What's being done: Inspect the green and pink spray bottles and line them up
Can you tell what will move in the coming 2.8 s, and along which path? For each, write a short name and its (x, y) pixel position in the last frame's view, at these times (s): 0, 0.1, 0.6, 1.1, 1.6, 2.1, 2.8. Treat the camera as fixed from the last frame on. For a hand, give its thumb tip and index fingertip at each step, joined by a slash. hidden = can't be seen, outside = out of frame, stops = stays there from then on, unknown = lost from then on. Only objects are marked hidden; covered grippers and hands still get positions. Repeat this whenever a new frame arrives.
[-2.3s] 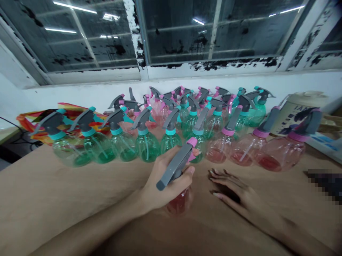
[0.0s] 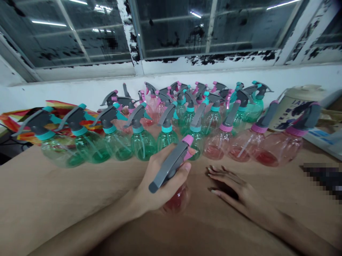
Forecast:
right hand: (216, 192)/(207, 175) (216, 192)/(208, 176) (216, 192)/(208, 176) (217, 192)/(208, 175) (217, 193)/(208, 177) (215, 195)/(207, 176) (162, 224)/(175, 176)

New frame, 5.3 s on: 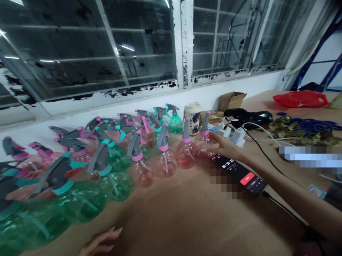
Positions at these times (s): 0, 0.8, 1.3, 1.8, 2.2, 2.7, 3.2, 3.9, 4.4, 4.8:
pink spray bottle: (204, 140) hidden hidden hidden hidden (200, 149) stops
right hand: (205, 150)/(203, 132) outside/(91, 236) outside outside outside outside/(127, 238) outside/(120, 223) (149, 240)/(141, 214) (150, 241)/(139, 215) (150, 244)/(135, 227)

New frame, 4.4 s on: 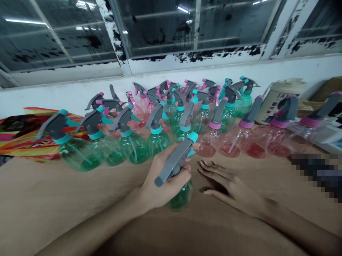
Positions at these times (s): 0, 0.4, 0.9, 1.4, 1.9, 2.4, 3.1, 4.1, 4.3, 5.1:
left hand: (187, 167)/(191, 162) (187, 167)/(196, 156) (190, 163)/(194, 162) (187, 166)/(193, 164) (191, 163)/(191, 163) (190, 163)/(193, 161) (187, 165)/(189, 165) unknown
right hand: (208, 192)/(199, 170) (208, 195)/(196, 176) (208, 197)/(196, 180) stops

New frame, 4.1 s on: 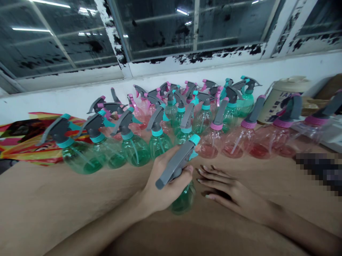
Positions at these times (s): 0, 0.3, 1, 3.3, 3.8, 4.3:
green spray bottle: (180, 185) (180, 185) (180, 185) (49, 168) (44, 161) (44, 161)
green spray bottle: (76, 151) (76, 151) (76, 151) (76, 151) (78, 163) (57, 201)

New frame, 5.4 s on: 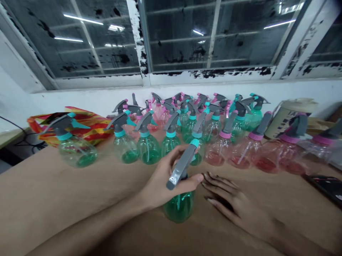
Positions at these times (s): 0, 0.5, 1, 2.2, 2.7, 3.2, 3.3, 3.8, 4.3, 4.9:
left hand: (201, 177)/(197, 150) (190, 171)/(200, 159) (189, 172)/(198, 166) (189, 173)/(198, 163) (190, 174)/(197, 168) (189, 174)/(192, 170) (189, 175)/(193, 169) (188, 175)/(196, 166) stops

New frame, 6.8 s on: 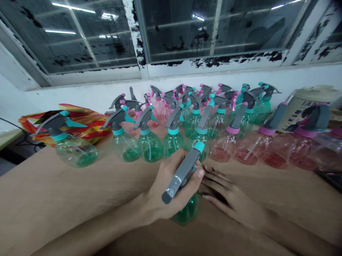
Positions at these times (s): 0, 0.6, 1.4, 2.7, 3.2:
green spray bottle: (184, 193) (184, 193) (165, 199) (95, 148) (95, 148)
left hand: (200, 170)/(202, 170) (201, 179)/(199, 158) (170, 193)/(167, 182) unknown

